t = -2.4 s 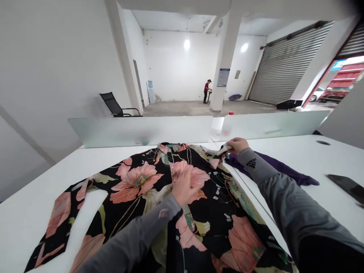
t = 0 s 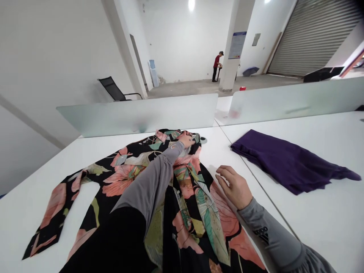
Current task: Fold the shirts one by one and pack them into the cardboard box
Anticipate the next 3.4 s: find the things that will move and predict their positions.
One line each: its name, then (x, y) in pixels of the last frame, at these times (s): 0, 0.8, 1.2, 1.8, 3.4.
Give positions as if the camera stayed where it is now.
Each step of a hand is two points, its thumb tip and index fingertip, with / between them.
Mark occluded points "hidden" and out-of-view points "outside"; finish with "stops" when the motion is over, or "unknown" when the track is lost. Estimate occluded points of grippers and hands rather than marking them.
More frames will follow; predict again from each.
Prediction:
black floral shirt: (173, 197) (170, 200) (163, 196) (160, 212) (160, 195)
left hand: (196, 142)/(193, 142) (189, 155)/(188, 152) (169, 152)/(171, 148) outside/(229, 258) (124, 165)/(128, 161)
right hand: (219, 176)/(214, 173) (224, 173)/(223, 174) (227, 171)/(225, 172) (226, 173)/(223, 172) (187, 152)/(188, 146)

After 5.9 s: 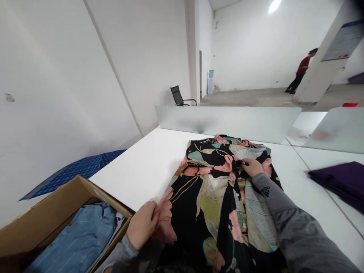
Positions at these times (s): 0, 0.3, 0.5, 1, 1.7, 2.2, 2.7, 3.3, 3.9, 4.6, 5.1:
black floral shirt: (219, 193) (222, 195) (229, 197) (228, 198) (226, 192) (228, 191) (227, 190) (228, 195) (227, 202) (227, 224) (229, 187)
left hand: (156, 209)/(155, 215) (157, 212)/(159, 210) (173, 242)/(178, 229) (184, 271)/(196, 256) (202, 149)/(202, 146) (194, 147)/(194, 146) (198, 145)/(197, 142) unknown
right hand: (241, 164)/(239, 163) (256, 144)/(251, 139) (268, 157)/(269, 155) (274, 157)/(279, 149) (275, 154)/(271, 153) (272, 150)/(275, 152) (243, 168)/(243, 160) (243, 176)/(245, 165) outside outside (270, 163)/(267, 163)

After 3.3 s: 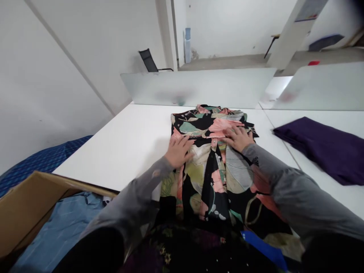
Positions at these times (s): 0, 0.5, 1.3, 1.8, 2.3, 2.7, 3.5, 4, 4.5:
black floral shirt: (212, 159) (212, 164) (213, 180) (213, 152) (211, 146) (211, 147) (203, 167) (201, 165) (197, 154)
right hand: (225, 140)/(227, 131) (294, 225)/(285, 198) (291, 254)/(274, 233) (249, 124)/(246, 125) (246, 120)/(245, 120) (247, 120)/(248, 116) (267, 169)/(257, 154) (227, 162)/(216, 157) (222, 146)/(221, 149)

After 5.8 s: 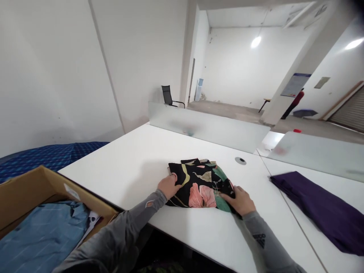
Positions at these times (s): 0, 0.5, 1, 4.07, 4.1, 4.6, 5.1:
black floral shirt: (200, 186) (109, 207) outside hidden hidden hidden (93, 250)
purple shirt: (321, 209) hidden hidden (289, 215) (278, 216) (249, 214) (223, 220)
left hand: (180, 185)/(177, 182) (86, 207)/(76, 207) outside (190, 204)/(188, 195) (194, 204)/(191, 194) (205, 217)/(209, 218) (170, 178)/(169, 182)
right hand: (222, 190)/(230, 191) (149, 188)/(151, 171) (78, 191)/(73, 186) (238, 206)/(234, 206) (225, 215)/(220, 214) (277, 254)/(273, 239) (263, 271)/(254, 240)

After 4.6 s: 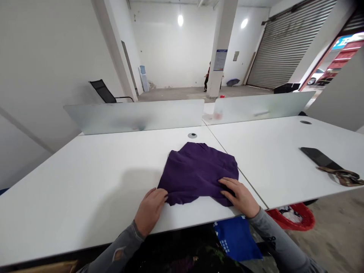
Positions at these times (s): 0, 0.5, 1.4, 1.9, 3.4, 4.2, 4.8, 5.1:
purple shirt: (199, 174) (182, 190) (187, 196) (189, 181) (191, 171) (183, 174) (182, 176) (192, 173)
left hand: (165, 198)/(170, 196) (122, 182)/(124, 185) (131, 178)/(139, 177) (113, 134)/(115, 128) (109, 172)/(109, 166) (6, 181)/(6, 182) (112, 167)/(112, 165) (120, 168)/(115, 166)
right hand: (222, 191)/(218, 182) (214, 209)/(206, 191) (222, 161)/(216, 162) (218, 104)/(218, 95) (236, 150)/(236, 150) (223, 196)/(224, 199) (173, 153)/(172, 152) unknown

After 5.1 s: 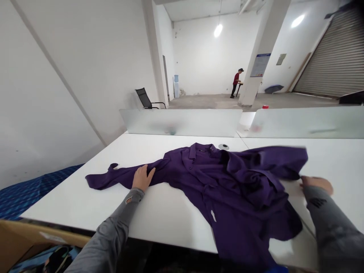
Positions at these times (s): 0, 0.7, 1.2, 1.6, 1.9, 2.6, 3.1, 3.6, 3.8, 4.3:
purple shirt: (222, 190) (223, 190) (221, 184) (219, 181) (216, 190) (207, 199) (207, 201) (205, 198) (208, 198) (202, 197)
left hand: (153, 169)/(148, 165) (171, 156)/(172, 155) (180, 152)/(177, 153) (204, 216)/(198, 212) (177, 199)/(176, 203) (223, 257)/(219, 249) (154, 208)/(157, 204) (200, 221)/(202, 203) (200, 221)/(202, 202) (194, 219)/(200, 201)

